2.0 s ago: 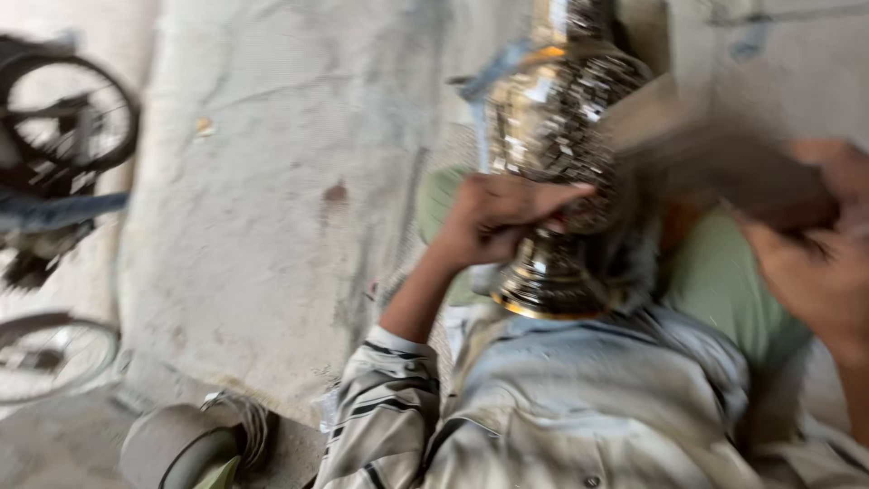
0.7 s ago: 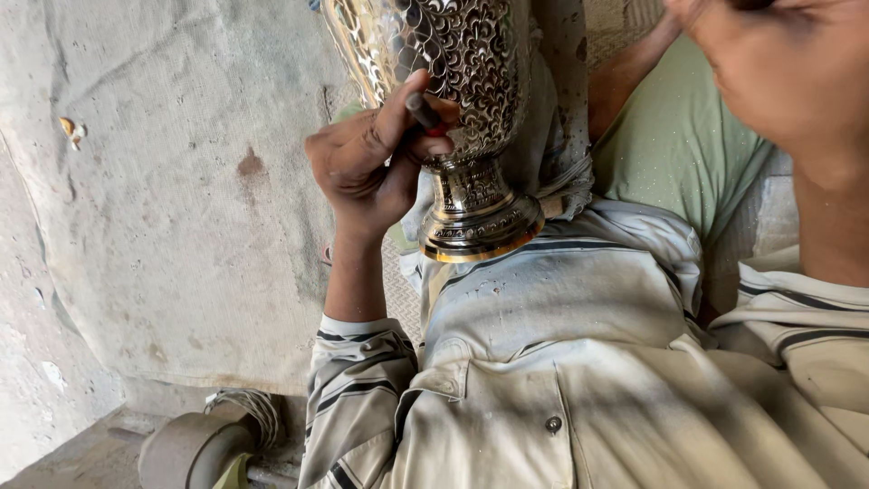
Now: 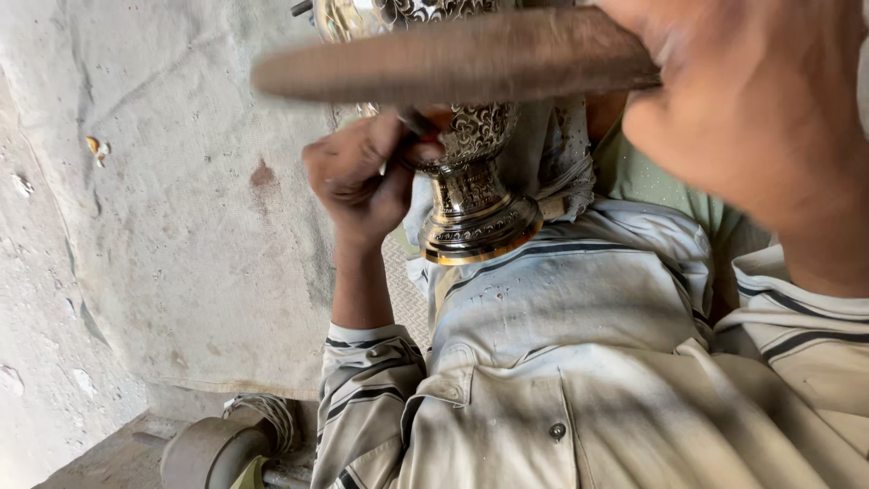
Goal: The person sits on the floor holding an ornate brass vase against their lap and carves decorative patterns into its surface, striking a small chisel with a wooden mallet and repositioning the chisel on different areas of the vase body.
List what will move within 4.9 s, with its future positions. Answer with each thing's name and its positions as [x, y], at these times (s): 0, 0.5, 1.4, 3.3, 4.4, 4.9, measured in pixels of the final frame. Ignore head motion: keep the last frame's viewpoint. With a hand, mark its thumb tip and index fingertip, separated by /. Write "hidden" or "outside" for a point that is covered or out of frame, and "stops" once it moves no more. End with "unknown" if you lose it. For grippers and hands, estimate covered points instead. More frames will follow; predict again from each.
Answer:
wooden mallet stick: [496, 54] [536, 21] [502, 79] [741, 61] [550, 63] [547, 45]
small metal chisel with red band: [421, 128] [421, 121] hidden [419, 112] hidden [420, 106]
left hand: [429, 132]/[413, 106] [412, 129]/[430, 85] [391, 144]/[402, 120] [416, 118]/[428, 67] [397, 110]/[419, 78] [409, 102]/[427, 63]
right hand: [643, 70]/[629, 30] [624, 56]/[634, 30] [675, 60]/[649, 39] [697, 97]/[683, 60] [683, 68]/[677, 60] [687, 58]/[659, 13]

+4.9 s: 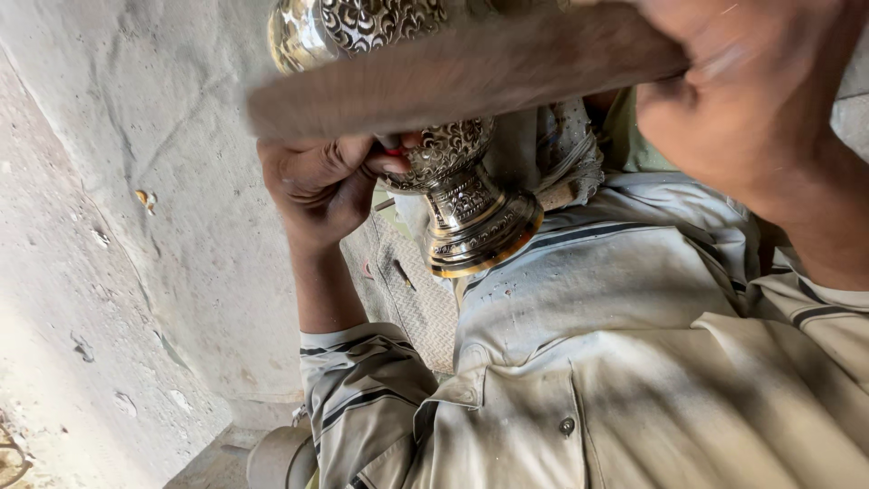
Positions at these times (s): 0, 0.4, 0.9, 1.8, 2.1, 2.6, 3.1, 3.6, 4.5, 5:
wooden mallet stick: [502, 65] [507, 85] [528, 63] [584, 6] [566, 53] outside [454, 2] outside outside [526, 11]
small metal chisel with red band: [391, 145] [392, 145] [392, 144] [387, 133] [401, 131] [386, 97] [394, 110] [312, 97] [389, 95] [402, 113]
left hand: [385, 139]/[384, 113] [384, 148]/[377, 119] [371, 149]/[385, 118] [376, 142]/[400, 111] [376, 146]/[393, 88] [405, 123]/[376, 50] [404, 127]/[389, 64] [353, 123]/[288, 56] [397, 113]/[384, 56] [390, 113]/[387, 68]
right hand: [649, 52]/[605, 18] [647, 54]/[617, 25] [628, 56]/[635, 30] [647, 55]/[646, 11] [659, 28]/outside outside outside outside [610, 9]/outside outside

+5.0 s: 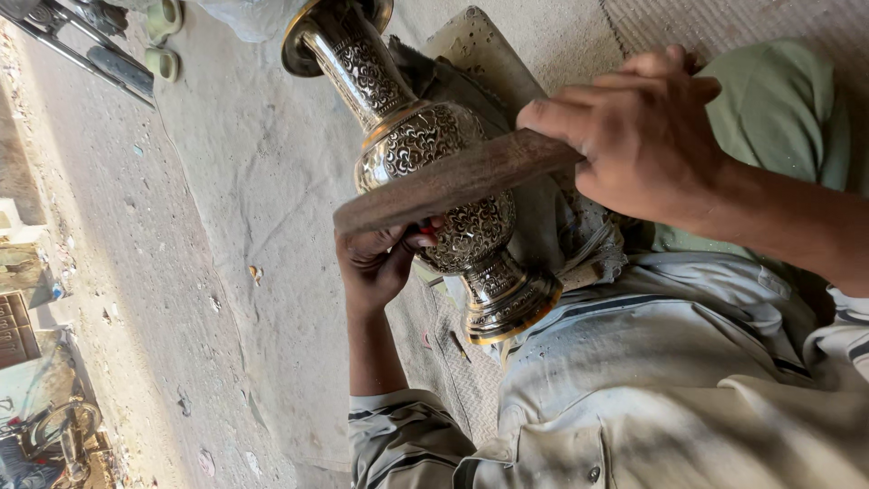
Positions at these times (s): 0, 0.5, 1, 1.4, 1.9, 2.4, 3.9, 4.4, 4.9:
wooden mallet stick: [502, 163] [494, 158] [515, 122] [503, 160] [522, 132] [536, 113] [600, 102] [589, 120] [650, 77]
small metal chisel with red band: [426, 230] [420, 225] [422, 218] [420, 221] [418, 215] [421, 199] [420, 213] [411, 216] [410, 213]
left hand: [421, 228]/[413, 206] [419, 225]/[424, 217] [421, 230]/[413, 200] [416, 222]/[419, 197] [419, 226]/[417, 202] [429, 222]/[413, 171] [389, 239]/[420, 201] [405, 241]/[412, 207] [402, 239]/[410, 207]
right hand: [569, 147]/[532, 118] [559, 145]/[540, 123] [562, 143]/[545, 114] [554, 149]/[559, 121] [586, 150]/[558, 123] [579, 110]/[553, 84] [560, 165]/[562, 139] [556, 163]/[562, 135] [554, 166]/[554, 142]

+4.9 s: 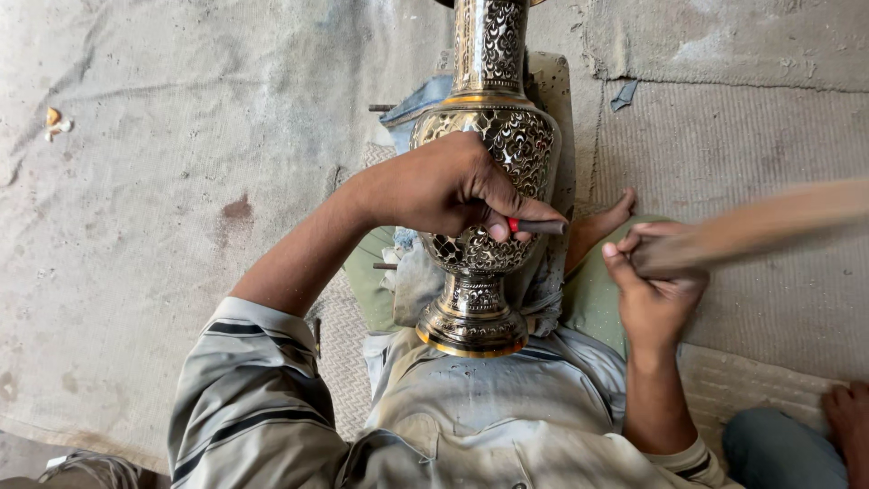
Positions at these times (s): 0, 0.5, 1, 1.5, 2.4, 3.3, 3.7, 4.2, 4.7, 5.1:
wooden mallet stick: [733, 234] [623, 237] [749, 239] [627, 209] [833, 246] [697, 225] [716, 199] [607, 194] [633, 189] [624, 205]
small metal chisel with red band: [534, 225] [537, 223] [546, 223] [556, 216] [545, 220] [338, 127] [473, 147] [548, 182] stops
left hand: [497, 241]/[545, 222] [503, 241]/[556, 220] [514, 240]/[567, 220] [523, 232]/[584, 201] [481, 232]/[574, 207] [349, 152]/[335, 92] [474, 168]/[471, 111] [490, 200]/[580, 149] [501, 206]/[568, 166] [512, 206]/[574, 162]
right hand: [607, 245]/[635, 232] [615, 249]/[640, 236] [619, 241]/[636, 237] [631, 220]/[653, 210] [679, 241]/[739, 228] [649, 256]/[679, 243] [658, 234]/[679, 213] [633, 238]/[654, 189] [649, 216]/[673, 186] [646, 229]/[665, 200]

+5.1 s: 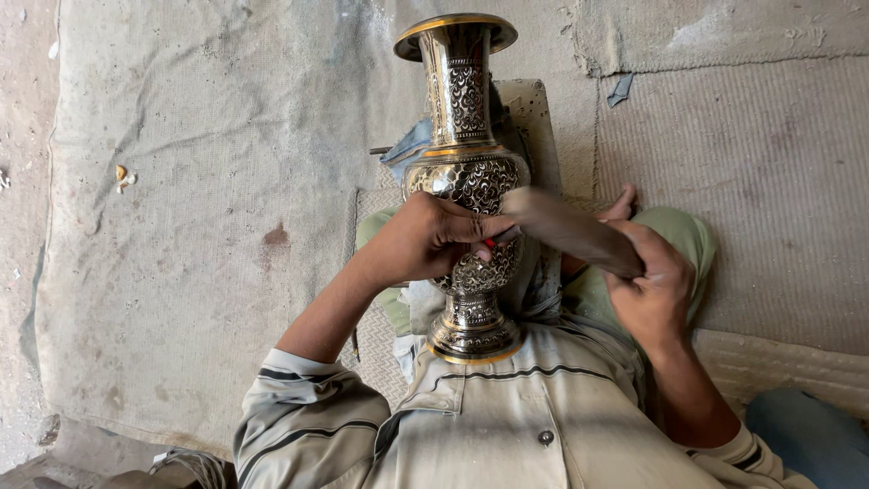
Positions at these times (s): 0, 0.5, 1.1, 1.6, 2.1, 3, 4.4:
wooden mallet stick: [581, 235] [667, 226] [681, 228] [582, 239] [579, 207] [562, 198] [594, 141]
small metal chisel with red band: [501, 238] [502, 238] [502, 236] [498, 235] [508, 226] [495, 205] [500, 210]
left hand: [476, 255]/[514, 222] [465, 254]/[513, 228] [454, 250]/[515, 226] [455, 248]/[521, 219] [465, 245]/[522, 209] [473, 231]/[500, 183] [488, 224]/[513, 193]
right hand: [602, 253]/[612, 230] [598, 260]/[615, 238] [593, 259]/[612, 232] [597, 255]/[611, 229] [599, 226]/[603, 206] [606, 220]/[604, 194] [609, 171]/[604, 157]

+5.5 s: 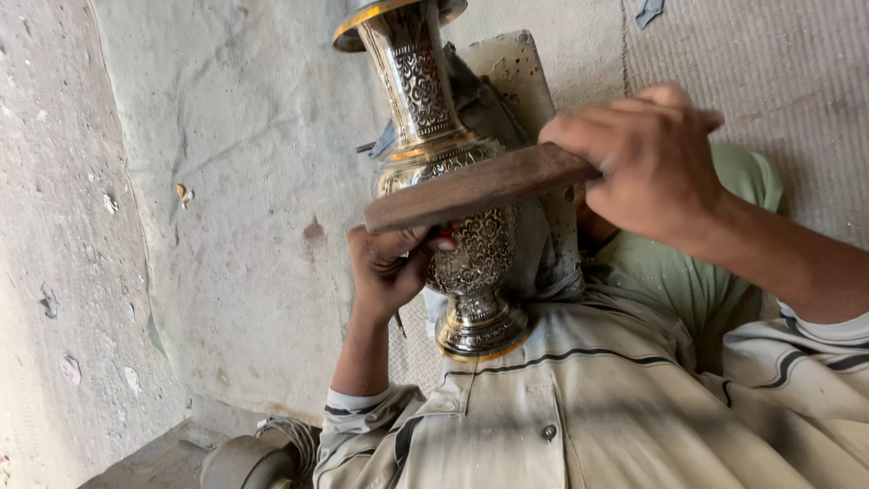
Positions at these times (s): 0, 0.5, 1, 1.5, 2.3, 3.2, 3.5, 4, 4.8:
wooden mallet stick: [523, 174] [518, 157] [527, 133] [496, 139] [542, 64] [534, 71] [496, 152] [568, 47] [499, 122]
small metal chisel with red band: [441, 234] [438, 222] [428, 210] [428, 211] [429, 212] [427, 208] [425, 212] [416, 202] [417, 199]
left hand: [439, 233]/[442, 200] [428, 235]/[429, 190] [427, 227]/[421, 187] [429, 227]/[420, 187] [424, 230]/[425, 196] [427, 227]/[420, 190] [427, 228]/[421, 190] [418, 225]/[406, 180] [418, 223]/[408, 176]
right hand: [569, 150]/[558, 143] [555, 140]/[535, 127] [579, 123]/[552, 116] [541, 122]/[528, 119] [527, 142]/[516, 122] [541, 144]/[521, 125] [542, 136]/[523, 129] [510, 105]/[501, 85] [568, 126]/[539, 119]

